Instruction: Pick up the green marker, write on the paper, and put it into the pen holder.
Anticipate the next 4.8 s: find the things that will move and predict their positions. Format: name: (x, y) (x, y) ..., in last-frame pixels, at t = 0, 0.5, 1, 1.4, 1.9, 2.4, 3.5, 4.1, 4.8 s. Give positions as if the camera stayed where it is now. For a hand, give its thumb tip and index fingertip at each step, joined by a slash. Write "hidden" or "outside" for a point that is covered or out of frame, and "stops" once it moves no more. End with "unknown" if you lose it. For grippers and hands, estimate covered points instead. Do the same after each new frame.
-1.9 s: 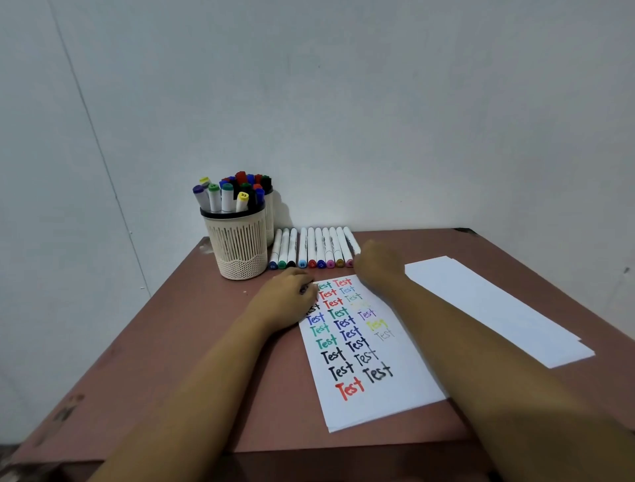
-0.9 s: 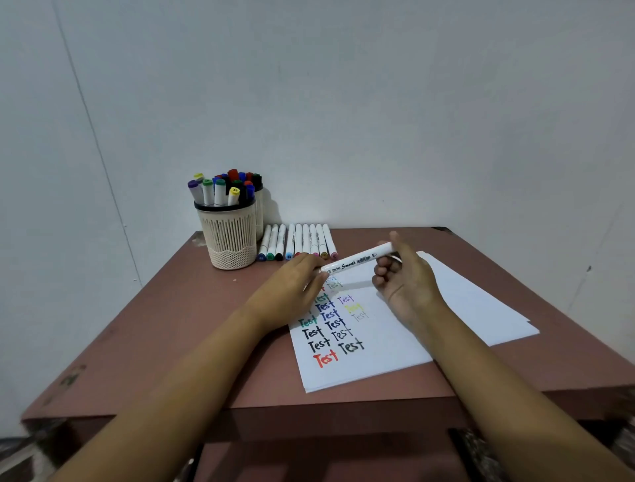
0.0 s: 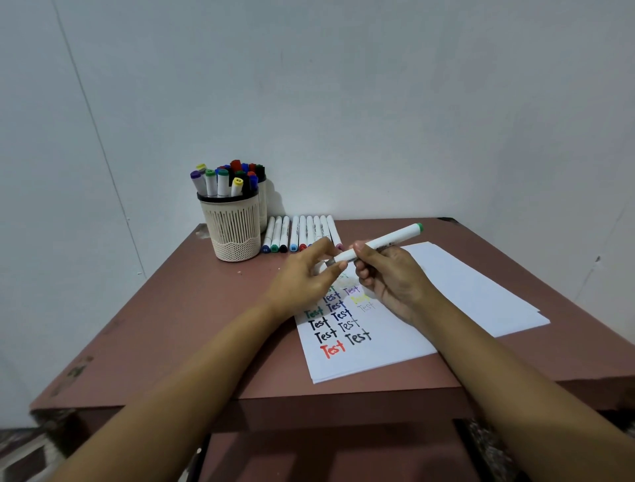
white marker with green ends: (375, 244) (414, 248) (407, 247) (397, 251) (393, 252) (396, 252) (393, 251) (395, 249) (421, 241)
left hand: (347, 261)/(340, 260) (295, 242)/(309, 244) (303, 258)/(299, 246) (304, 258)/(302, 251) (306, 260)/(305, 255) (307, 260)/(305, 254) (308, 261)/(307, 256) (308, 262)/(308, 258) (327, 262)/(330, 247)
right hand: (352, 243)/(347, 251) (390, 245)/(394, 251) (367, 273)/(381, 278) (365, 281)/(383, 284) (365, 280)/(386, 282) (370, 277)/(387, 282) (372, 273)/(389, 280) (378, 271)/(394, 278) (379, 232)/(384, 254)

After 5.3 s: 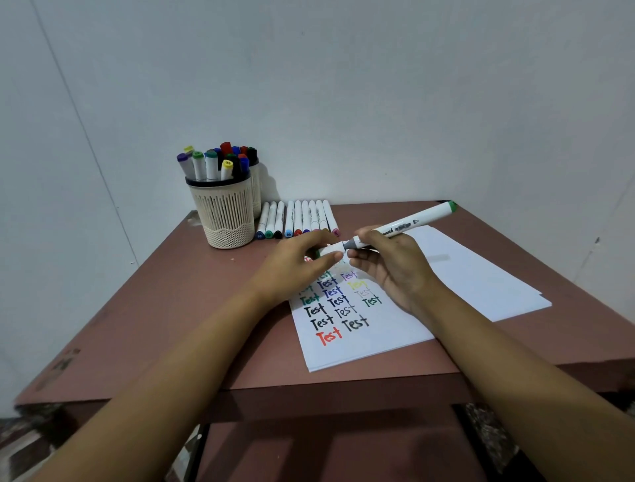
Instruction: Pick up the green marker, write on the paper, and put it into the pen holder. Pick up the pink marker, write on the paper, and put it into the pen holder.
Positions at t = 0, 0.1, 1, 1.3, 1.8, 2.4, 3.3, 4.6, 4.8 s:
white marker with green ends: (395, 228) (382, 230) (369, 228) (310, 207) (218, 129) (217, 149) (219, 167) stops
white marker with pink ends: (330, 218) (330, 218) (330, 218) (330, 218) (330, 218) (330, 218) (330, 218) (347, 203) (342, 202)
left hand: (341, 252)/(343, 241) (343, 252)/(344, 241) (335, 238)/(329, 239) (285, 195)/(284, 195) (201, 84)/(192, 60) (217, 134)/(218, 133) (307, 247)/(309, 236) (303, 244)/(305, 239) (299, 236)/(293, 210)
right hand: (355, 231)/(353, 237) (351, 231)/(348, 240) (351, 220)/(347, 234) (369, 228)/(361, 246) (349, 260)/(344, 256) (347, 259)/(343, 253) (345, 258)/(347, 258) (371, 203)/(369, 212) (379, 200)/(371, 209)

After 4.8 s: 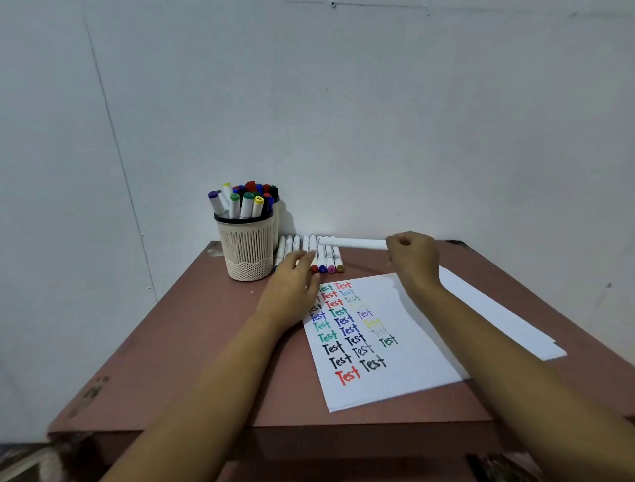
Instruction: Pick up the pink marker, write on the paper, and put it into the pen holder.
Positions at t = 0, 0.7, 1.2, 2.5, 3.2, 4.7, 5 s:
white marker with pink ends: (360, 244) (374, 276) (378, 274) (435, 299) (439, 296) (439, 291) (442, 291)
left hand: (317, 273)/(312, 248) (349, 288)/(343, 283) (355, 289)/(347, 276) (315, 280)/(314, 274) stops
right hand: (395, 242)/(387, 250) (360, 267)/(360, 280) (371, 262)/(371, 275) (390, 316)/(412, 325) (398, 314)/(421, 323) (402, 310)/(423, 318) (403, 311)/(424, 320)

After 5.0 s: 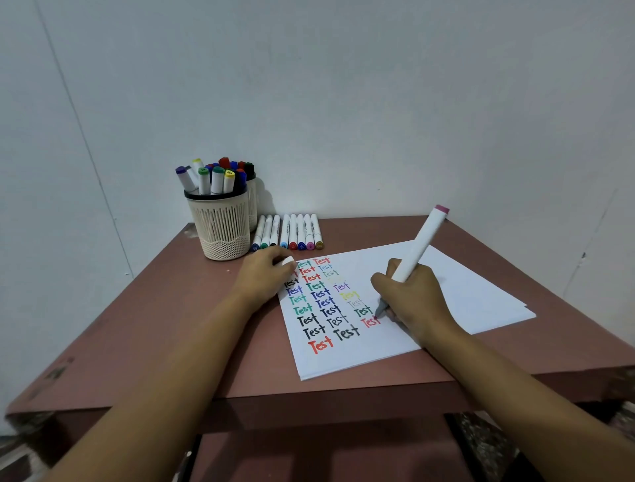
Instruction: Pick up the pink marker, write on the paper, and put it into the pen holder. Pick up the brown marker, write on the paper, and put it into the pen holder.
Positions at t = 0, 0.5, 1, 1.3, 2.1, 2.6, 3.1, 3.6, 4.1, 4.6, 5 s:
white marker with pink ends: (413, 257) (427, 253) (377, 234) (366, 240) (361, 245) (331, 229) (241, 174) (199, 136) (214, 171) (213, 179) (213, 179)
left hand: (294, 258)/(292, 251) (302, 251)/(302, 242) (311, 256)/(313, 245) (318, 256)/(322, 243) (327, 257)/(324, 251) (303, 233)/(304, 231) (226, 142)/(217, 120) (194, 100)/(185, 76) (211, 171)/(206, 162) (300, 260)/(295, 242) (302, 262)/(298, 252)
right hand: (379, 281)/(397, 288) (372, 251)/(402, 278) (339, 240)/(337, 243) (333, 241)/(332, 246) (332, 238)/(336, 254) (372, 211)/(344, 235) (345, 266)/(341, 269) (344, 267)/(341, 268) (343, 266)/(340, 266) (337, 267)/(341, 269) (323, 236)/(325, 243)

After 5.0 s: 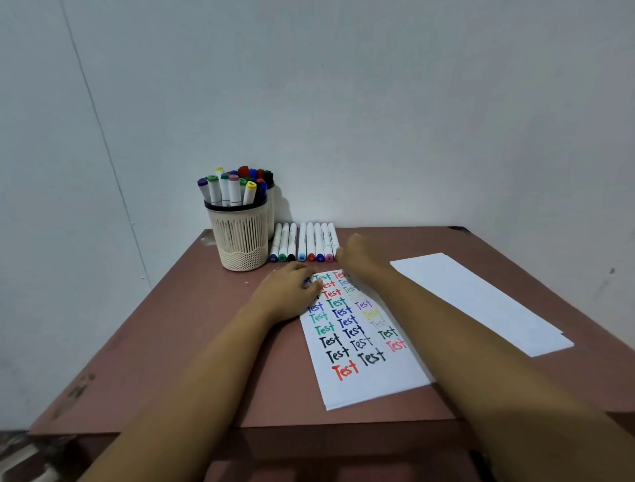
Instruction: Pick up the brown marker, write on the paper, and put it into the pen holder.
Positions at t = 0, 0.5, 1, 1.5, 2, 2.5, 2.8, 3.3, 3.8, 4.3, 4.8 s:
white marker with brown ends: (334, 240) (350, 233) (366, 250) (366, 253) (366, 251) (400, 240) (399, 252) (393, 323) (391, 327) (394, 324) (407, 318)
left hand: (322, 276)/(317, 264) (320, 271)/(318, 266) (333, 270)/(328, 236) (335, 268)/(333, 259) (344, 265)/(339, 254) (291, 252)/(305, 250) (301, 261)/(306, 248) (299, 265)/(309, 256) stops
right hand: (342, 249)/(345, 256) (365, 237)/(368, 235) (401, 232)/(403, 241) (350, 245)/(353, 258) (352, 244)/(353, 252) (385, 228)/(384, 238) (354, 250)/(353, 263) (340, 333)/(363, 349) (341, 336)/(366, 349) (343, 335)/(368, 350) (354, 327)/(383, 345)

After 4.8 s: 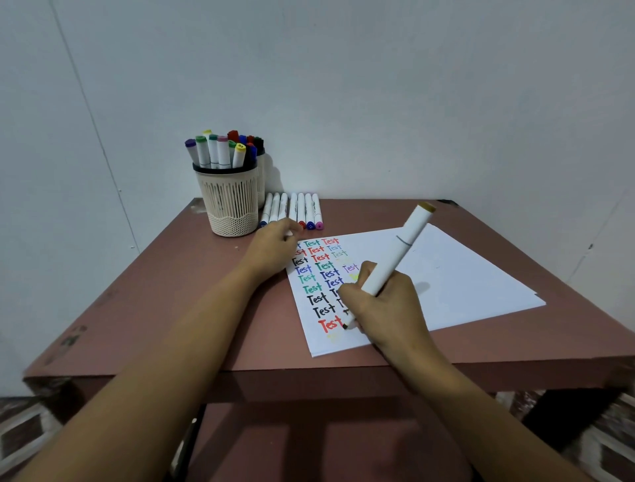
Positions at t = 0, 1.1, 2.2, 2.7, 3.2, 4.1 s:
white marker with brown ends: (389, 263) (383, 260) (392, 194) (373, 200) (362, 208) (356, 209)
left hand: (290, 232)/(301, 226) (291, 233)/(301, 226) (316, 226)/(314, 206) (327, 231)/(325, 223) (328, 227)/(329, 229) (320, 221)/(319, 212)
right hand: (340, 285)/(367, 298) (344, 279)/(367, 294) (357, 210)/(361, 215) (339, 204)/(340, 211) (325, 211)/(336, 223) (332, 205)/(326, 224)

